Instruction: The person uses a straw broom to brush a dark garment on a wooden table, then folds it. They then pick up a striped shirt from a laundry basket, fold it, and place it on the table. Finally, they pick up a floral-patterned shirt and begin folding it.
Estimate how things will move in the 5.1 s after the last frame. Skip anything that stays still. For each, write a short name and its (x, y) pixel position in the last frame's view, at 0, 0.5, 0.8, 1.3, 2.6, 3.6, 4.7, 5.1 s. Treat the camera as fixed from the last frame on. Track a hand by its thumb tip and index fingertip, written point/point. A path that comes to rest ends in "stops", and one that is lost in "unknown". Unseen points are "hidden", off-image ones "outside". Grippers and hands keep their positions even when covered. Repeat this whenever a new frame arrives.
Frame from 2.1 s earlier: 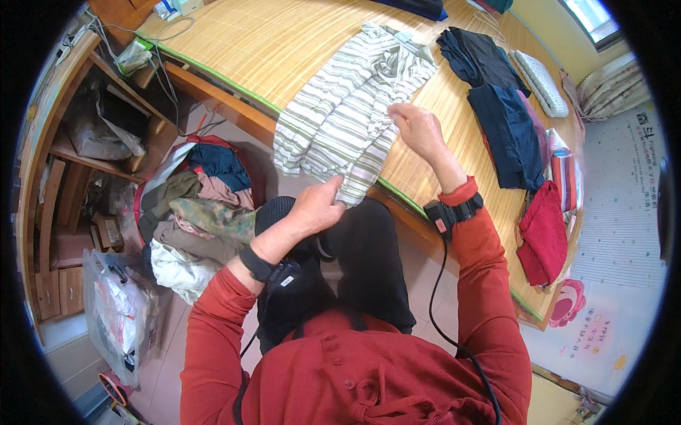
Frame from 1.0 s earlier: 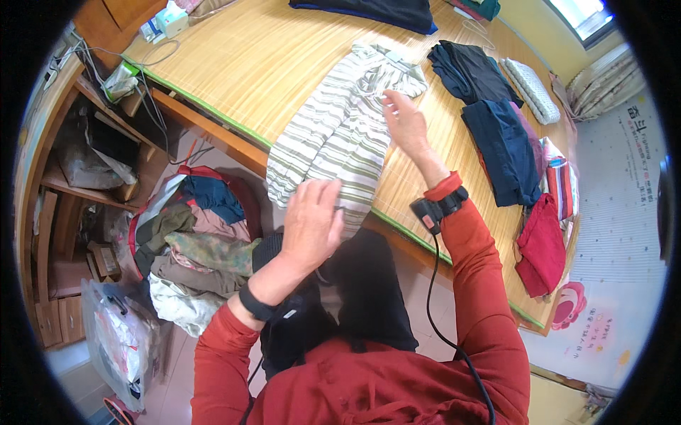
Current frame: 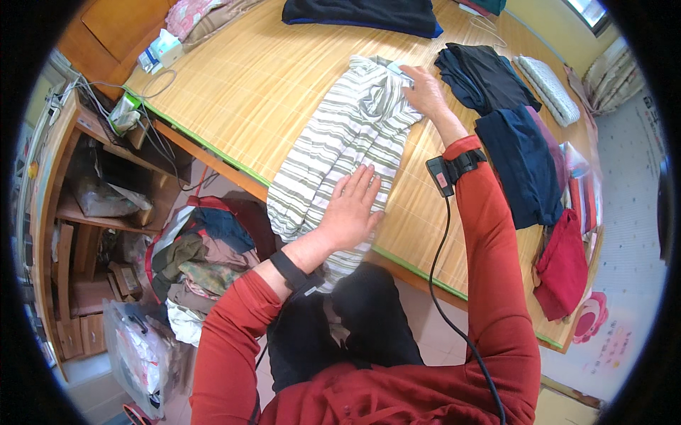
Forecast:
white and olive striped shirt: (345, 147) (364, 155) (363, 154) (362, 152) (353, 165) (338, 174) (342, 168) (339, 167)
left hand: (381, 213)/(378, 177) (380, 125)/(378, 105) (373, 114)/(366, 113) (366, 107)/(359, 111) (359, 148)/(356, 112) (303, 245)/(290, 223) (317, 283)/(326, 273) (357, 251)/(354, 242)
right hand: (404, 86)/(403, 68) (388, 89)/(395, 74) (392, 86)/(394, 74) (389, 83)/(390, 77) (365, 119)/(366, 94) (370, 216)/(359, 191) (360, 203)/(358, 173) (361, 203)/(358, 171)

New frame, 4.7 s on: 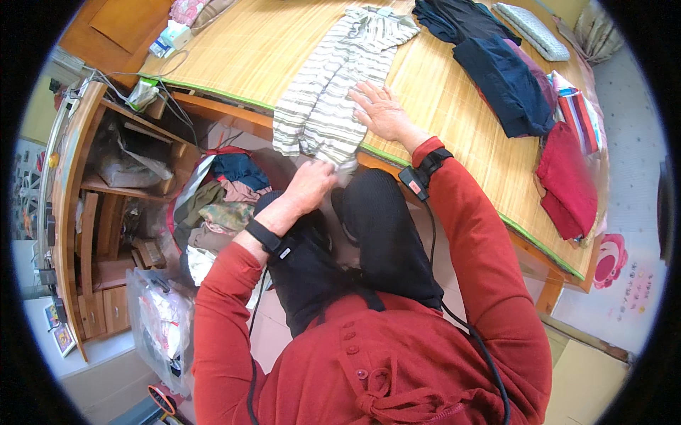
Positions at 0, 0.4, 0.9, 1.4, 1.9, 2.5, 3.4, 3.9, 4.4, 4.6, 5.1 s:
white and olive striped shirt: (335, 87) (333, 87) (329, 88) (331, 85) (331, 93) (331, 91) (329, 85) (352, 98) (366, 98) (366, 95) (367, 66)
left hand: (324, 193)/(332, 183) (356, 154)/(355, 154) (344, 177)/(341, 175) (329, 152)/(329, 146) (328, 167)/(324, 159) (284, 141)/(302, 145) (274, 137)/(279, 133) (312, 175)/(319, 171) (326, 154)/(344, 132) (333, 158)/(349, 134) (332, 70)/(338, 78)
right hand: (354, 114)/(350, 92) (355, 113)/(350, 91) (354, 114)/(350, 90) (341, 135)/(331, 109) (343, 111)/(340, 85) (308, 99)/(305, 76) (364, 153)/(322, 133) (398, 149)/(384, 136) (419, 154)/(391, 143) (416, 154)/(391, 144) (398, 77)/(398, 79)

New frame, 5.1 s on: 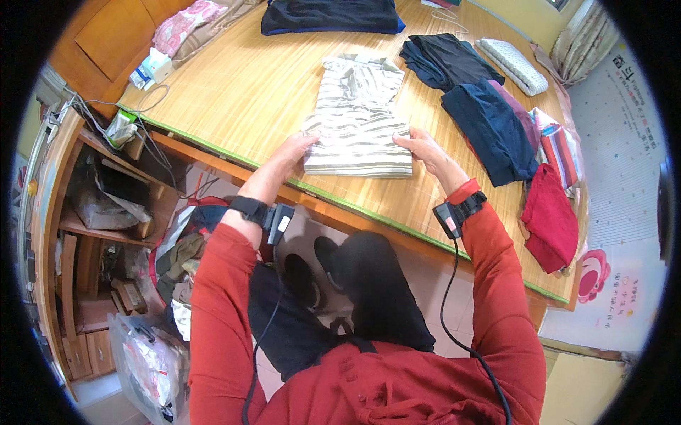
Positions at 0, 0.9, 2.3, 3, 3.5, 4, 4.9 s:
white and olive striped shirt: (359, 122) (359, 120) (357, 117) (365, 139) (370, 158) stops
left hand: (324, 129)/(328, 135) (325, 115)/(325, 122) (340, 150)/(328, 124) (342, 203)/(351, 185) (344, 221)/(359, 204) stops
right hand: (390, 135)/(389, 135) (391, 114)/(388, 114) (363, 153)/(375, 124) (397, 205)/(386, 189) (348, 147)/(339, 124) (346, 121)/(349, 99) (391, 168)/(377, 138)

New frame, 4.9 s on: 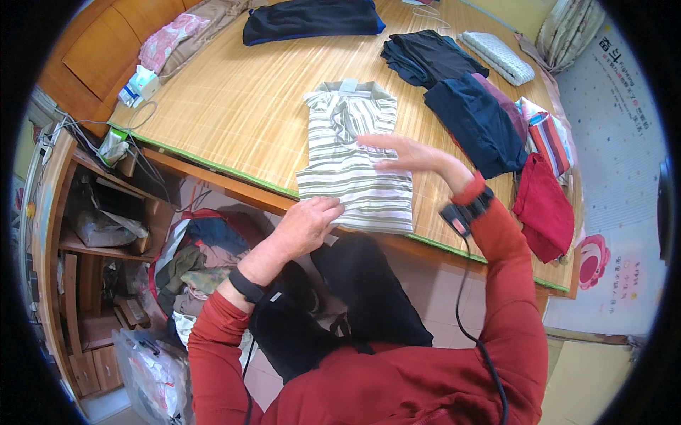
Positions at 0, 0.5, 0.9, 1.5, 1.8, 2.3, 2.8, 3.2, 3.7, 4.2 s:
white and olive striped shirt: (353, 161) (357, 155) (353, 134) (351, 125) (352, 124) (352, 122) (348, 126) (347, 125) (338, 142) (341, 140)
left hand: (333, 222)/(342, 209) (341, 193)/(344, 186) (322, 94)/(324, 100) (314, 101)/(310, 91) (312, 104)/(311, 92) (351, 121)/(348, 96) (335, 120)/(315, 103) (334, 124)/(320, 106) (296, 147)/(296, 146) (306, 141)/(304, 143)
right hand: (374, 170)/(359, 142) (406, 195)/(401, 182) (388, 106)/(383, 106) (386, 106)/(391, 107) (386, 104)/(390, 109) (350, 120)/(350, 99) (359, 115)/(376, 96) (359, 123)/(378, 104) unknown

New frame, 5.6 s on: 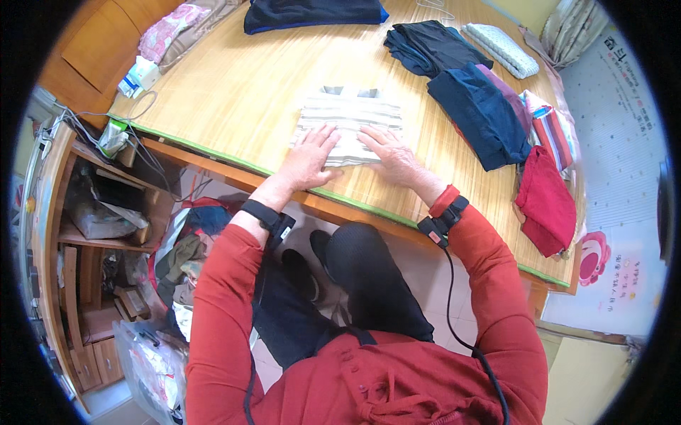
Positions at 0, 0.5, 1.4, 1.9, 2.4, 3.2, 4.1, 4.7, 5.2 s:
white and olive striped shirt: (349, 125) (352, 156) (350, 160) (352, 160) (345, 159) (366, 152) (365, 164) (364, 165) (395, 132)
left hand: (333, 161)/(338, 130) (351, 175)/(349, 141) (327, 161)/(307, 135) (340, 148)/(321, 123) (283, 183)/(266, 156) (339, 149)/(323, 124) (344, 146)/(339, 144) (337, 151)/(329, 139) (347, 117)/(330, 98)
right hand: (370, 165)/(360, 136) (364, 166)/(365, 137) (377, 156)/(389, 130) (363, 151)/(377, 123) (348, 204)/(343, 165) (398, 177)/(414, 146) (408, 154)/(408, 145) (407, 148)/(407, 141) (434, 136)/(436, 126)

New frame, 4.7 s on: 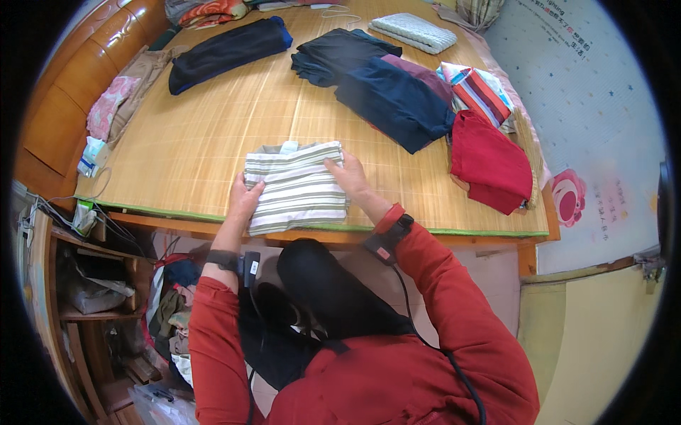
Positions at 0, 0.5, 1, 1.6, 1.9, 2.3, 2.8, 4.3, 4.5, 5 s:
white and olive striped shirt: (296, 187) (316, 148) (306, 113) (299, 117) stops
green floral shirt: (173, 334) (173, 334) (173, 334) (193, 343) (193, 333) (180, 333) (171, 283) (311, 180) (318, 159) (330, 133)
left hand: (264, 182)/(257, 173) (262, 149)/(246, 136) (203, 358)/(196, 353) (233, 326)/(222, 328) (230, 312)/(236, 316) (209, 317)/(213, 312) (215, 305)/(216, 303) (261, 201)/(261, 194) (229, 185)/(227, 176) (283, 198)/(272, 189)
right hand: (325, 159)/(325, 153) (351, 139)/(352, 129) (329, 104)/(332, 100) (276, 185)/(273, 177) (237, 245)/(232, 241) (194, 309)/(192, 295) (175, 253)/(173, 245) (334, 138)/(329, 139) (355, 112)/(346, 111) (328, 67)/(317, 70)

